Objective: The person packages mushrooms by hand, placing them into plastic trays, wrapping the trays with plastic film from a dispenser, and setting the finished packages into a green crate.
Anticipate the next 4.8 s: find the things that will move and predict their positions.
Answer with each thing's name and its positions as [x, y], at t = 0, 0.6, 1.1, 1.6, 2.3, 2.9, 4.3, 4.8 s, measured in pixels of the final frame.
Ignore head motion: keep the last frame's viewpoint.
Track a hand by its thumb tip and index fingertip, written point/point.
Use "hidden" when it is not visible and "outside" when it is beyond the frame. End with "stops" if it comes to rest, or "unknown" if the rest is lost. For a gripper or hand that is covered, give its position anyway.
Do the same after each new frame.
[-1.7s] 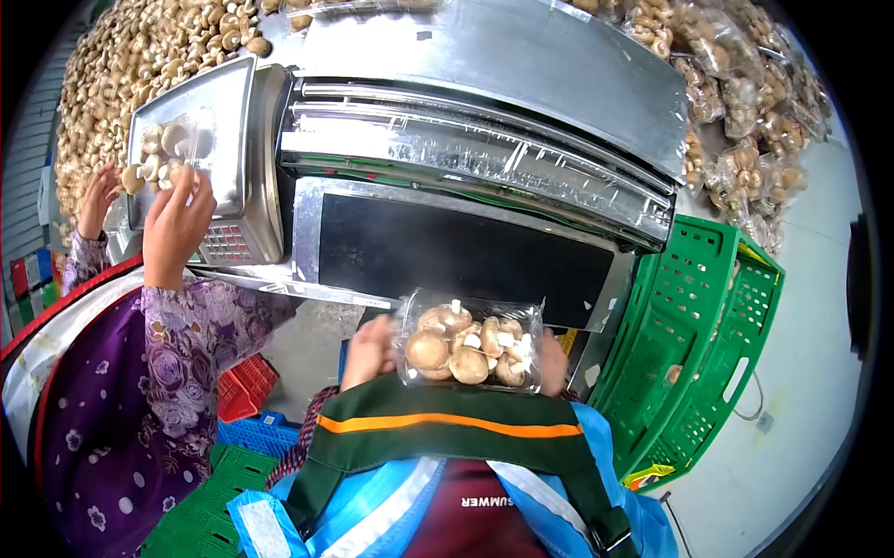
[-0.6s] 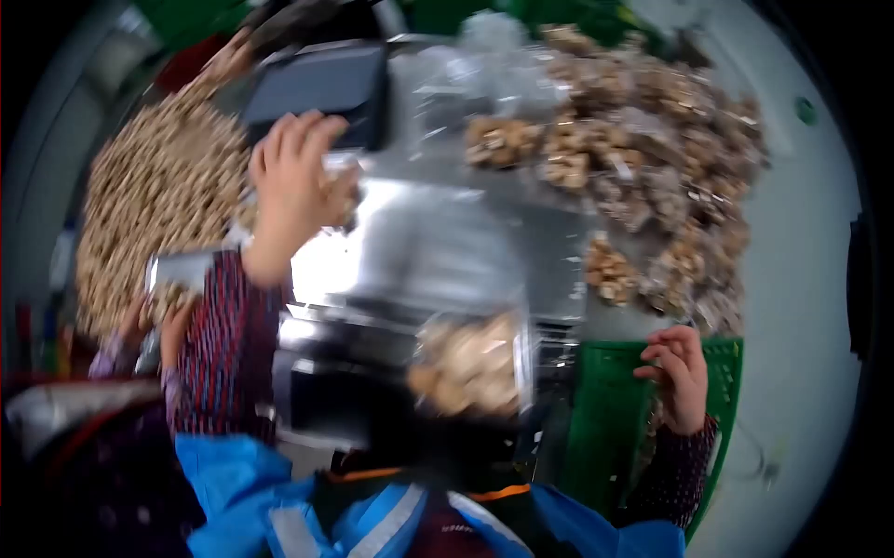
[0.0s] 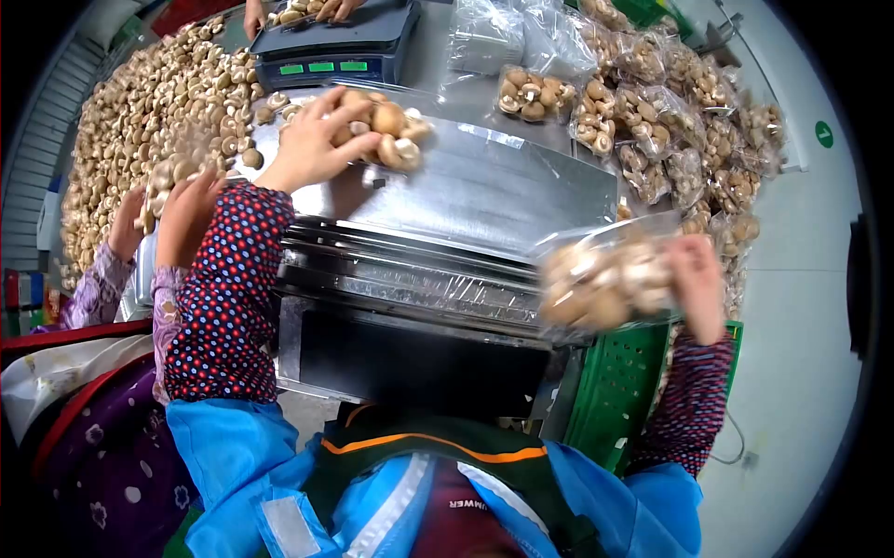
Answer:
clear tray of mushrooms: [380, 130] [476, 199] [476, 199] [476, 199] [476, 199] [477, 207] [401, 429] [414, 450]
left hand: [371, 144]/[366, 107] [406, 284]/[382, 228] [374, 270]/[344, 271] [354, 152]/[352, 151] [307, 93]/[361, 132] [479, 153]/[481, 153] [309, 401]/[314, 413] [422, 413]/[436, 402]
right hand: [678, 253]/[678, 250] [582, 287]/[591, 291] [551, 301]/[560, 313] [778, 253]/[778, 266] [626, 196]/[624, 188] [535, 183]/[532, 176] [506, 422]/[499, 430] [473, 475]/[457, 425]

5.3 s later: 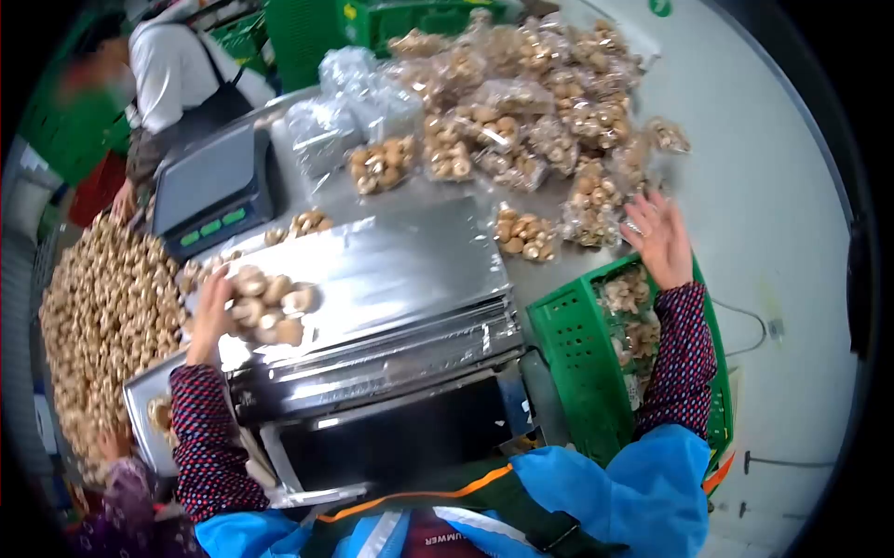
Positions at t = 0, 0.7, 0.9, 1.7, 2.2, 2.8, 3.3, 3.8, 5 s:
clear tray of mushrooms: [268, 304] [353, 293] [353, 293] [357, 302] [399, 429] [435, 487] [515, 409] hidden hidden
clear tray of mushrooms: hidden [95, 258] [95, 258] [95, 258] [95, 258] [95, 258] [95, 258] [341, 285] [306, 315]
left hand: [227, 284]/[228, 271] [289, 407]/[282, 420] [276, 479]/[269, 507] [288, 291]/[313, 279] [307, 437]/[322, 440] [278, 459]/[286, 461] [306, 365]/[299, 316] [383, 317]/[356, 252] [174, 273]/[194, 271]
right hand: [671, 202]/[645, 194] [479, 361]/[489, 373] [564, 381]/[586, 393] [396, 250]/[389, 262] [468, 403]/[459, 398] [464, 473]/[468, 478] [573, 363]/[547, 358] [417, 290]/[404, 253] [470, 161]/[444, 162]

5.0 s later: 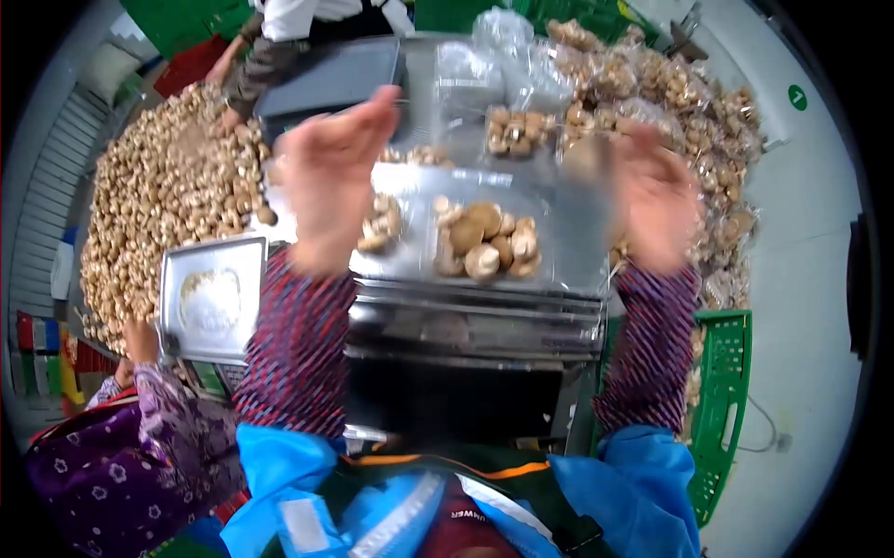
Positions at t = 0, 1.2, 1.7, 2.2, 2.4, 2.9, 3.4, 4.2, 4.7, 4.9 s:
clear tray of mushrooms: [486, 240] [461, 404] [451, 453] [529, 390] [728, 175] hidden hidden hidden hidden hidden
clear tray of mushrooms: [377, 223] [377, 223] [377, 223] [377, 223] [361, 227] [482, 244] [474, 245] [475, 243] [465, 404] [462, 391]
left hand: [338, 137]/[372, 142] [385, 365]/[392, 378] [418, 447]/[420, 444] [403, 325]/[393, 290] [338, 198]/[333, 169] [472, 266]/[454, 196] [371, 309]/[361, 316] [434, 196]/[447, 203] [373, 407]/[401, 377] [372, 375]/[382, 384]
right hand: [654, 170]/[635, 161] [541, 386]/[527, 380] [502, 466]/[504, 470] [587, 366]/[568, 349] [764, 216]/[744, 201] [514, 279]/[546, 238] [564, 335]/[568, 347] [513, 203]/[503, 211] [528, 388]/[515, 372] [533, 385]/[521, 377]

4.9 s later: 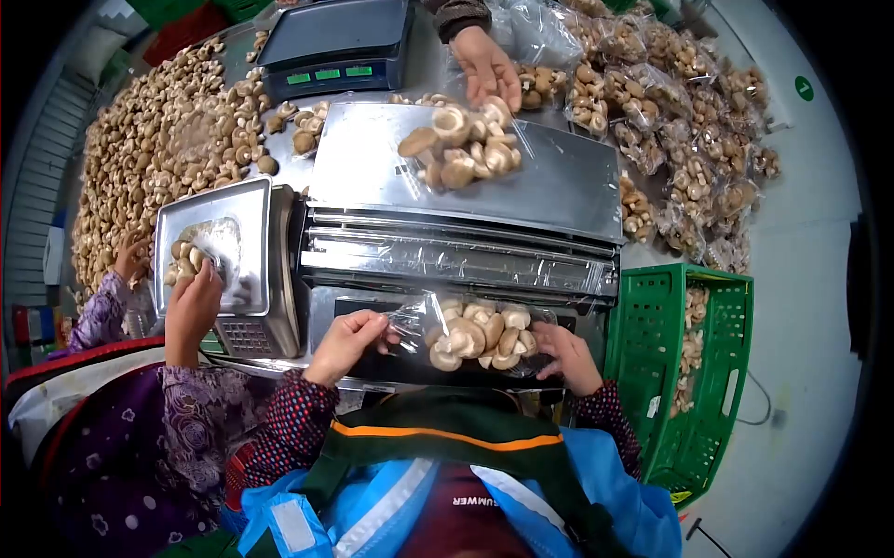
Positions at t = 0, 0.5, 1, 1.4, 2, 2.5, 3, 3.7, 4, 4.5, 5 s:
clear tray of mushrooms: [479, 335] [453, 406] [648, 306] hidden hidden hidden hidden hidden hidden hidden hidden
clear tray of mushrooms: [461, 146] [461, 146] [461, 146] [461, 146] [461, 146] [476, 166] [497, 272] [462, 381] [453, 416] [541, 380] hidden
clear tray of mushrooms: [198, 255] [198, 255] [198, 255] [198, 255] [198, 255] [198, 255] [198, 255] [198, 255] [198, 255] [198, 255] [500, 180]
left hand: [383, 318]/[394, 329] [216, 306]/[226, 293] [499, 221]/[512, 193] [357, 248]/[337, 241] [289, 333]/[290, 361] [432, 110]/[445, 121] [412, 219]/[435, 227] [332, 336]/[344, 347] [411, 395]/[426, 390] [480, 302]/[483, 265] [503, 194]/[498, 141]
right hand: [551, 330]/[537, 323] [509, 407]/[509, 410] [701, 303]/[676, 292] [605, 261]/[621, 270] [638, 380]/[632, 386] [510, 124]/[497, 119] [563, 271]/[553, 232] [577, 377]/[567, 389] [490, 401]/[486, 401] [623, 360]/[593, 346] [585, 250]/[606, 211]

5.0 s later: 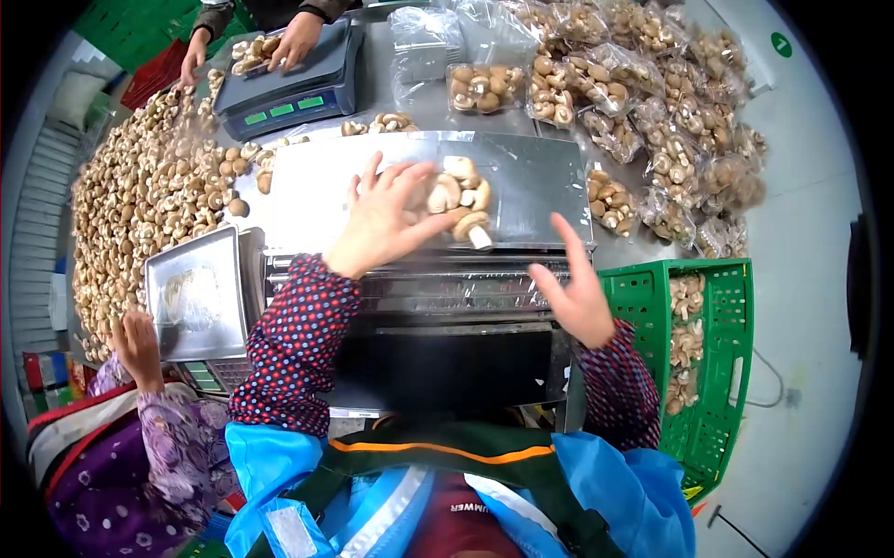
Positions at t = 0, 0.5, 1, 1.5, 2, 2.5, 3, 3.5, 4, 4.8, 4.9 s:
clear tray of mushrooms: [447, 202] [442, 207] [442, 207] [427, 197] [438, 394] [430, 382] [428, 446] hidden hidden hidden hidden
clear tray of mushrooms: [258, 56] [258, 56] [258, 56] [258, 56] [258, 56] [258, 56] [258, 56] [258, 56] [423, 190] [431, 380] [431, 380]
left hand: [442, 222]/[430, 167] [359, 286]/[340, 292] [264, 249]/[272, 222] [376, 160]/[396, 160] [346, 381]/[373, 345] [318, 367]/[333, 378] [356, 401]/[378, 390] [319, 273]/[320, 259] [355, 224]/[350, 207] [314, 342]/[308, 327] [280, 281]/[269, 258]
right hand: [536, 270]/[559, 222] [532, 286]/[547, 290] [691, 241]/[687, 240] [481, 155]/[465, 166] [507, 352]/[488, 336] [556, 383]/[549, 393] [483, 425]/[474, 410] [595, 277]/[595, 254] [488, 195]/[488, 177] [574, 299]/[574, 286] [595, 244]/[597, 240]

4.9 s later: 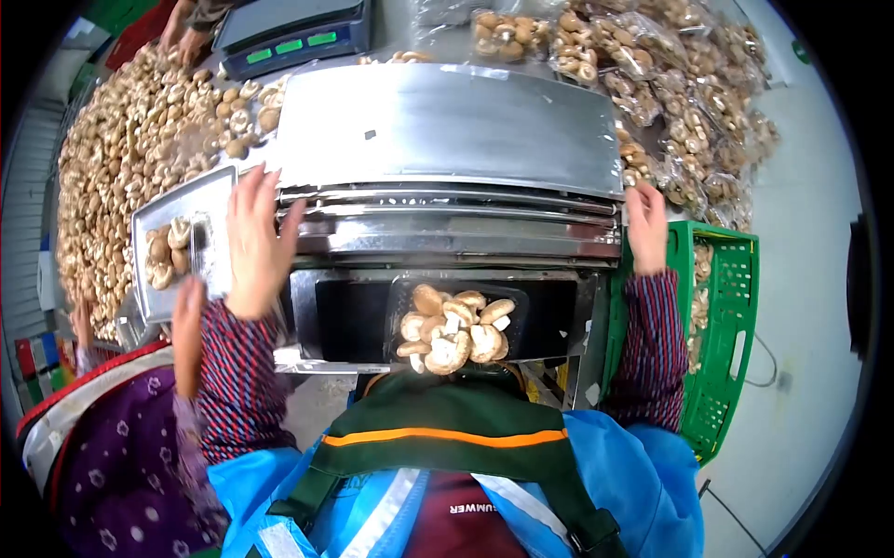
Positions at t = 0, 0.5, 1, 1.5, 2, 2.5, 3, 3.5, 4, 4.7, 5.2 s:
clear tray of mushrooms: [453, 326] [453, 326] [453, 326] [453, 326] [453, 326] [453, 326] [453, 326] [453, 326] [453, 326] [472, 326] [548, 350]
steel film dispenser lid: [450, 128] [450, 129] [442, 81] [433, 94] [441, 125] [441, 120] [450, 125] stops
yellow roll of plastic film: hidden hidden [455, 136] [431, 143] hidden hidden hidden hidden hidden hidden hidden
clear plastic film sheet: hidden hidden hidden [423, 177] [422, 243] [441, 236] [456, 239] [501, 231] [494, 244] [484, 251] [467, 246]
left hand: [293, 213]/[281, 186] [274, 178]/[270, 167] [241, 88]/[236, 87] [244, 117]/[238, 112] [261, 181]/[258, 170] [258, 175]/[263, 179] [360, 269]/[346, 211] [465, 280]/[494, 262] [442, 318]/[481, 306] [472, 310]/[486, 292] [452, 305]/[462, 295]
right hand: [628, 196]/[628, 193] [629, 195]/[624, 197] [532, 168]/[553, 133] [458, 199]/[431, 192] [460, 302]/[438, 297] [471, 302]/[442, 283] [465, 308]/[448, 290] [635, 182]/[628, 191] [591, 250]/[599, 218] [504, 349]/[506, 323] [604, 371]/[602, 366]

